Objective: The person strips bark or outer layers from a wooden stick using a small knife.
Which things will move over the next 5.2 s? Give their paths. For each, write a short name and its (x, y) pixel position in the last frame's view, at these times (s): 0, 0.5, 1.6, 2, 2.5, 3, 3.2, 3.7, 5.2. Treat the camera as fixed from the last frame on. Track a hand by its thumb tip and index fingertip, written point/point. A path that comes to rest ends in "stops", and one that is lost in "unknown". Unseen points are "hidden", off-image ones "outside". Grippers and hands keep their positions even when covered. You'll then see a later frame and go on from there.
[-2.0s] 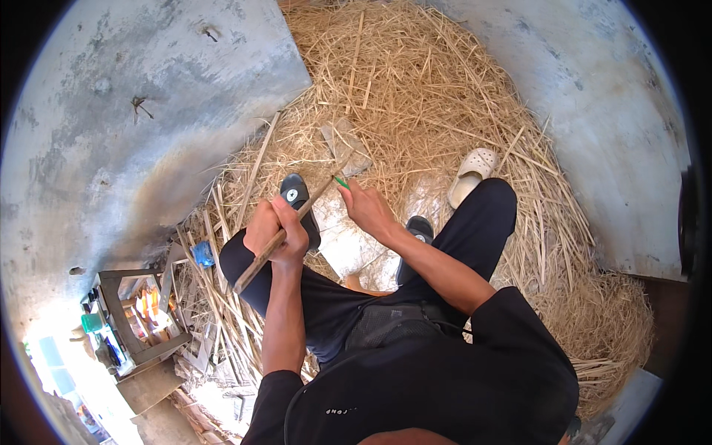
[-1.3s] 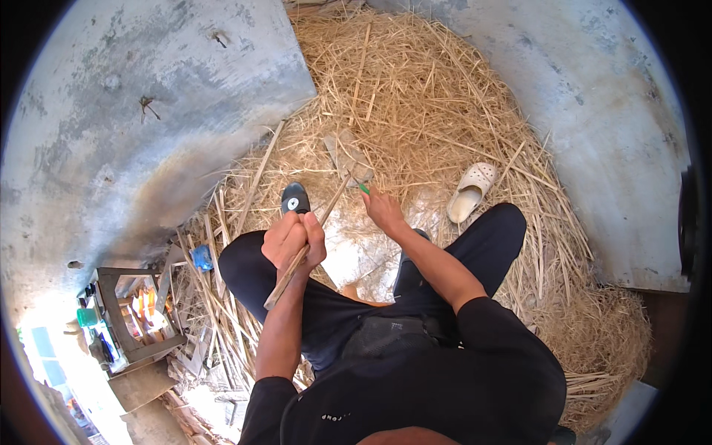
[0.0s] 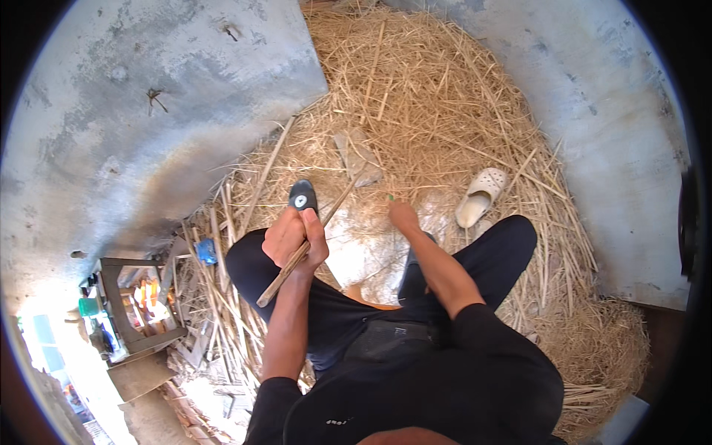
flat wooden stick: (316, 233) (298, 232) (316, 237) (292, 221) (295, 225) (299, 222) (303, 223) (305, 220) (300, 238)
small green-handled knife: (390, 198) (333, 225) (389, 212) (341, 204) (332, 206) (364, 189) (353, 190) (378, 196) (337, 211)
left hand: (296, 211)/(295, 241) (279, 211)/(281, 239) (306, 209)/(303, 235) (264, 204)/(281, 222) (269, 204)/(285, 225) (275, 203)/(289, 223) (280, 203)/(292, 223) (281, 199)/(293, 219) (327, 234)/(293, 239)
right hand: (379, 206)/(385, 207) (340, 236)/(347, 233) (382, 212)/(386, 214) (351, 211)/(356, 215) (339, 215)/(347, 219) (364, 198)/(371, 199) (354, 198)/(360, 199) (375, 201)/(383, 203) (341, 219)/(351, 222)

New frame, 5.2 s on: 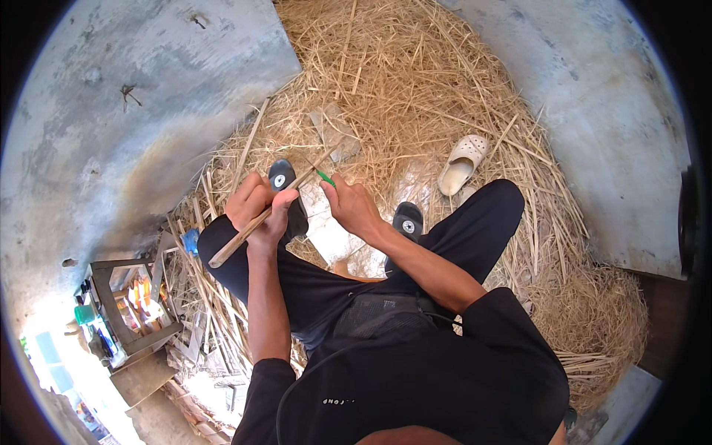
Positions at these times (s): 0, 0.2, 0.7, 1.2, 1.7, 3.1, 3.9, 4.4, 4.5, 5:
flat wooden stick: (278, 200) (304, 213) (275, 199) (275, 200) (286, 199) (311, 214) (279, 189) (293, 195) (293, 200) (316, 218)
small green-handled knife: (322, 176) (349, 161) (326, 162) (334, 166) (338, 168) (339, 168) (323, 159) (330, 158) (346, 160) (350, 160)
left hand: (305, 194)/(272, 203) (334, 204)/(294, 214) (295, 192)/(273, 206) (270, 176)/(264, 204) (292, 180)/(279, 205) (316, 210)/(303, 198) (277, 188)/(273, 185) (295, 185)/(296, 182) (295, 190)/(295, 186) (313, 220)/(315, 212)
right hand: (325, 184)/(336, 188) (349, 168)/(358, 173) (339, 172)/(345, 172) (344, 178)/(347, 185) (346, 179)/(350, 188) (345, 177)/(355, 180) (331, 168)/(342, 172) (339, 168)/(346, 172) (346, 167)/(353, 172) (350, 162)/(358, 168)

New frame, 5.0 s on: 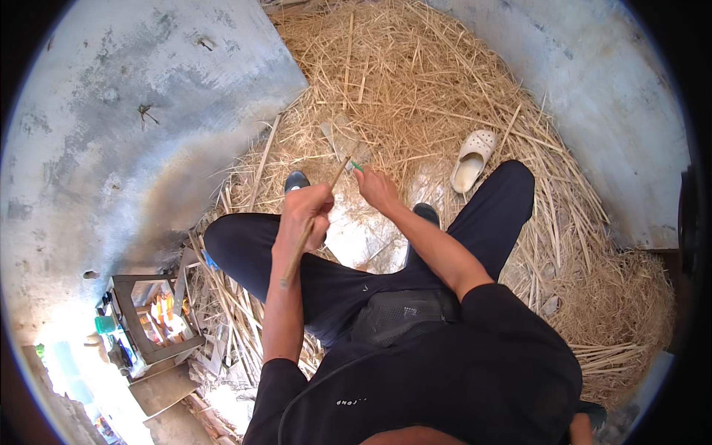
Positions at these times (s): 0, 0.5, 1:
flat wooden stick: (319, 214) (288, 197) (300, 208)
small green-handled knife: (355, 166) (334, 161) (349, 166)
left hand: (317, 216)/(318, 208) (292, 188)/(287, 189) (320, 205)/(307, 196)
right hand: (355, 167)/(364, 174) (337, 173)/(344, 174) (350, 172)/(357, 175)

